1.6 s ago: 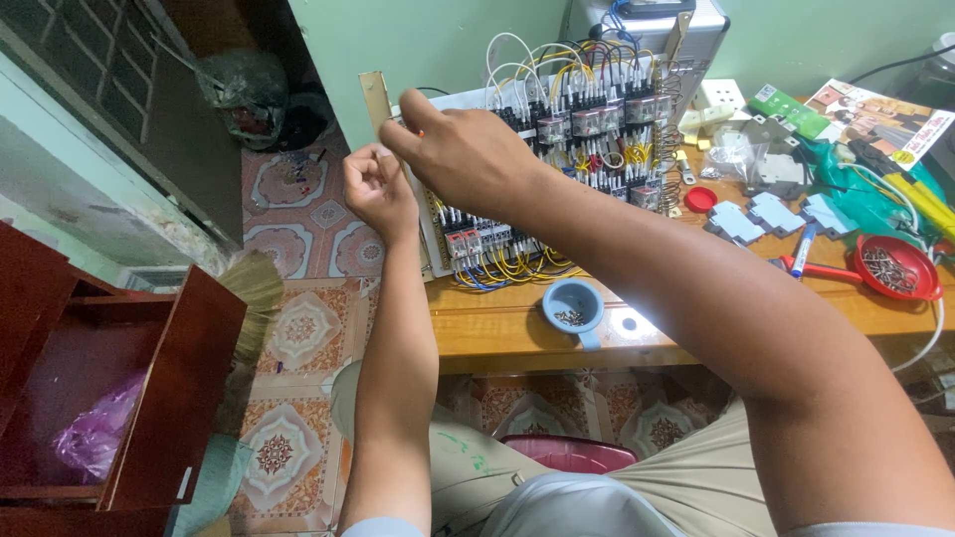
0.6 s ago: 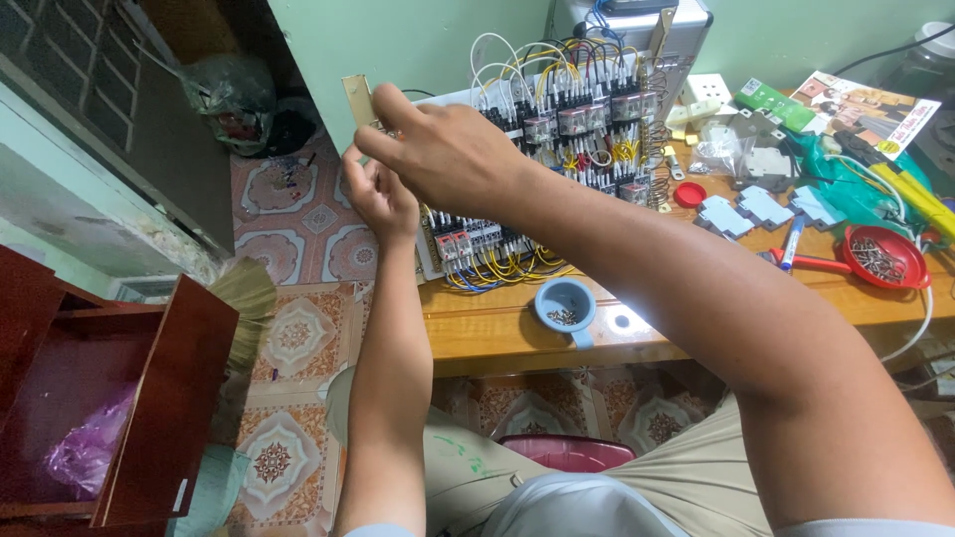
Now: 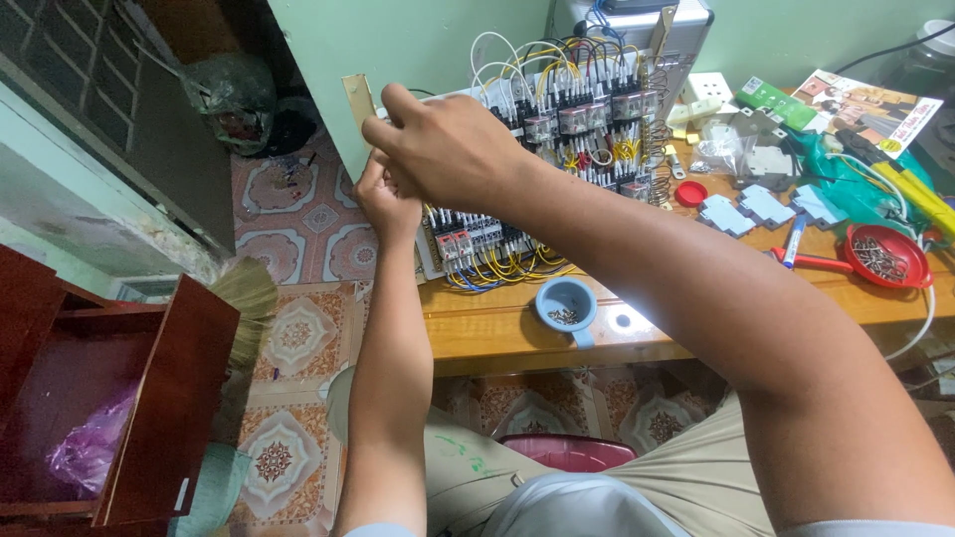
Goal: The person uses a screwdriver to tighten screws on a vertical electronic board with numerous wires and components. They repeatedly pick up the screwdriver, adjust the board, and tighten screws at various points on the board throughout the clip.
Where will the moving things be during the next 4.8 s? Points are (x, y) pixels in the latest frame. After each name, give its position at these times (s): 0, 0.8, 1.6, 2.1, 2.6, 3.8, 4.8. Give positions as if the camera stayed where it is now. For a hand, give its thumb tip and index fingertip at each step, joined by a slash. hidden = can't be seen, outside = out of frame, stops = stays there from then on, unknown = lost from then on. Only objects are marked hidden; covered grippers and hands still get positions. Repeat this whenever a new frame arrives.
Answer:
orange and blue screwdriver: (392, 131) (386, 128) hidden hidden hidden (671, 248) (656, 258)
left hand: (413, 160)/(411, 163) (412, 163)/(399, 135) (408, 164)/(402, 140) (400, 161)/(406, 154) (399, 157)/(403, 146) (562, 274)/(573, 272) (866, 233)/(881, 224)
right hand: (382, 157)/(391, 135) (396, 157)/(371, 140) (395, 161)/(370, 147) (390, 159)/(369, 134) (380, 157)/(370, 136) (707, 235)/(707, 231) (673, 262)/(665, 267)

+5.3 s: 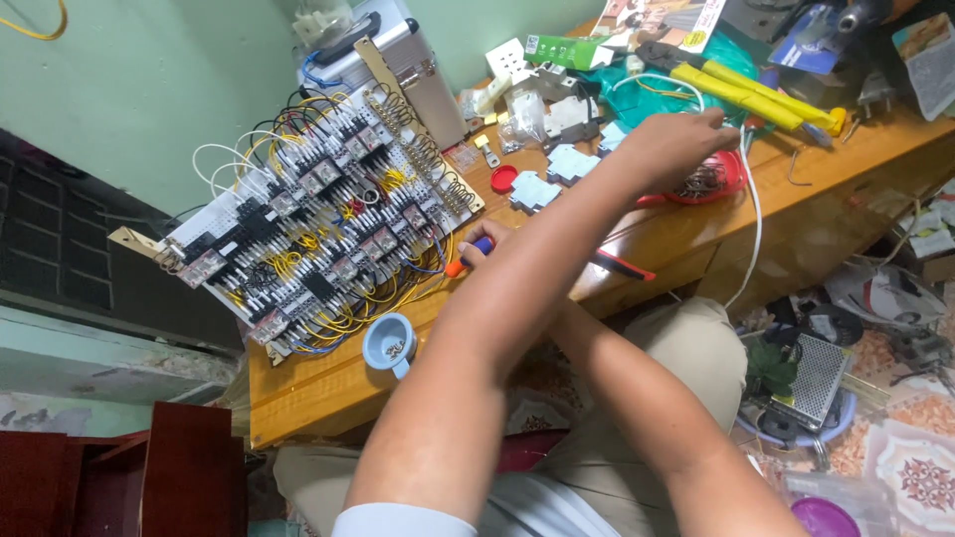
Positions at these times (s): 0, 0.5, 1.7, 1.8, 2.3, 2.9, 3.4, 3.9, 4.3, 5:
orange and blue screwdriver: (461, 263) (464, 249) (126, 272) (126, 272) (112, 275) (96, 278) (92, 266) (95, 269) (104, 270) hidden
left hand: (699, 157)/(729, 145) (222, 186)/(215, 165) (173, 256)/(183, 256) (173, 257)/(180, 256) (190, 256)/(179, 260) (201, 259)/(186, 262) (185, 261)/(182, 267) (169, 268)/(163, 275) (160, 274)/(157, 278) (160, 267)/(154, 253)
right hand: (461, 246)/(465, 244) (466, 240)/(472, 228) (125, 277)/(117, 272) (124, 278)/(115, 270) (113, 303)/(108, 298) (111, 303)/(79, 300) (106, 285)/(68, 284) (125, 288)/(77, 286) (117, 286)/(93, 284) (113, 290)/(78, 288)

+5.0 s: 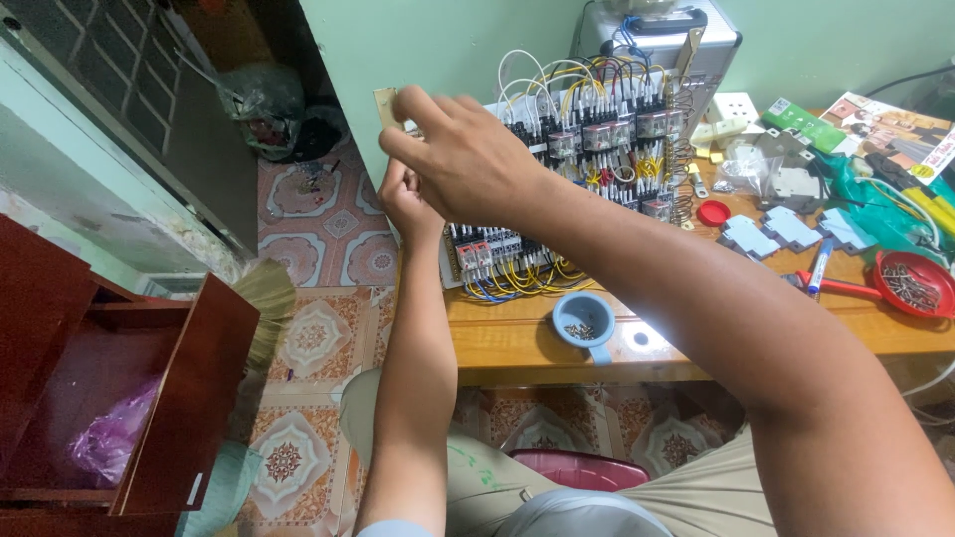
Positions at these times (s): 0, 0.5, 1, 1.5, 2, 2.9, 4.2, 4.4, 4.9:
orange and blue screwdriver: hidden hidden (431, 129) hidden hidden hidden (482, 174) (617, 233) (697, 293)
left hand: (415, 156)/(413, 138) (435, 166)/(424, 139) (436, 166)/(423, 138) (435, 164)/(421, 139) (432, 166)/(424, 142) (432, 163)/(420, 138) (423, 160)/(424, 142) (412, 153)/(417, 145) (603, 311)/(611, 308)
right hand: (421, 162)/(400, 143) (427, 167)/(405, 137) (416, 159)/(415, 140) (429, 155)/(409, 128) (428, 163)/(400, 135) (422, 164)/(406, 140) (508, 185)/(494, 189) (643, 227)/(648, 211) (723, 287)/(735, 270)

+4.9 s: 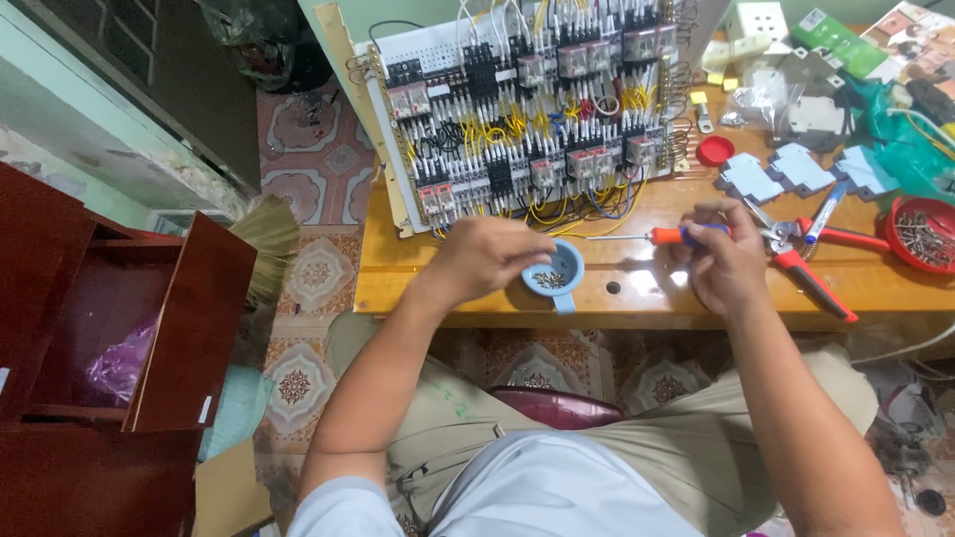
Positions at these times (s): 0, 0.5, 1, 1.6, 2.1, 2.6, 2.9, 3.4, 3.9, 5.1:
orange and blue screwdriver: (664, 236) (662, 234) (688, 232) (641, 251) (644, 239) (658, 202) (524, 60) (367, 40) (355, 45) hidden
left hand: (547, 254)/(557, 250) (591, 259)/(596, 243) (844, 178)/(896, 173) (929, 222)/(934, 233) (803, 156)/(846, 129) (333, 49)/(321, 39) (341, 65)/(331, 65) (349, 72)/(342, 72) (346, 71)/(349, 55) (369, 76)/(366, 79)
right hand: (691, 230)/(706, 211) (689, 230)/(702, 206) (671, 235)/(675, 224) (660, 243)/(661, 236) (669, 230)/(670, 219) (677, 196)/(686, 183) (529, 71)/(523, 40) (364, 43)/(351, 36) (343, 46)/(338, 42) (338, 96)/(293, 57)

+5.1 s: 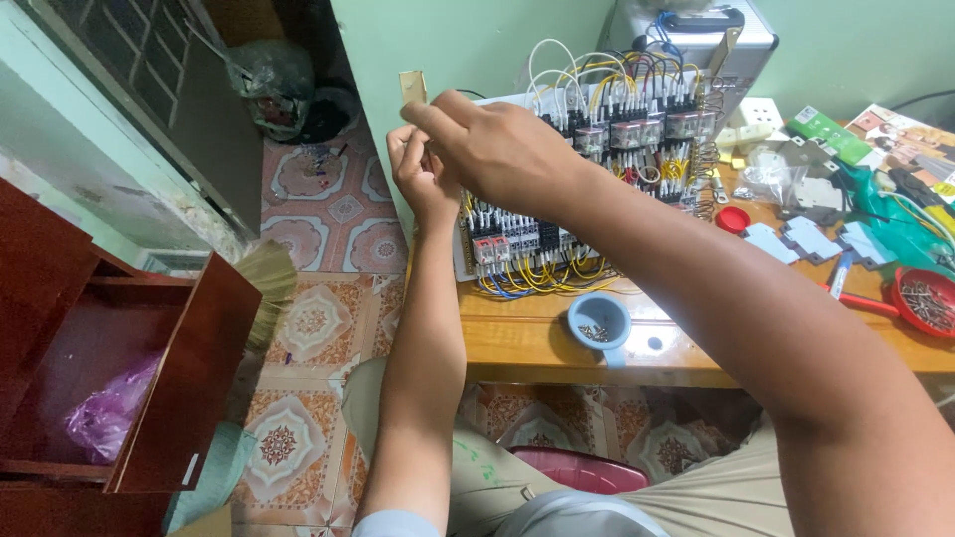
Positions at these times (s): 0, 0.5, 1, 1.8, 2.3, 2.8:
left hand: (449, 136)/(445, 138) (438, 134)/(450, 133) (432, 132)/(435, 111) (437, 137)/(425, 127) (437, 141)/(426, 138) (431, 145)/(413, 136)
right hand: (445, 154)/(414, 116) (446, 153)/(427, 136) (445, 135)/(455, 120) (439, 117)/(420, 79) (453, 138)/(446, 119) (434, 147)/(430, 126)

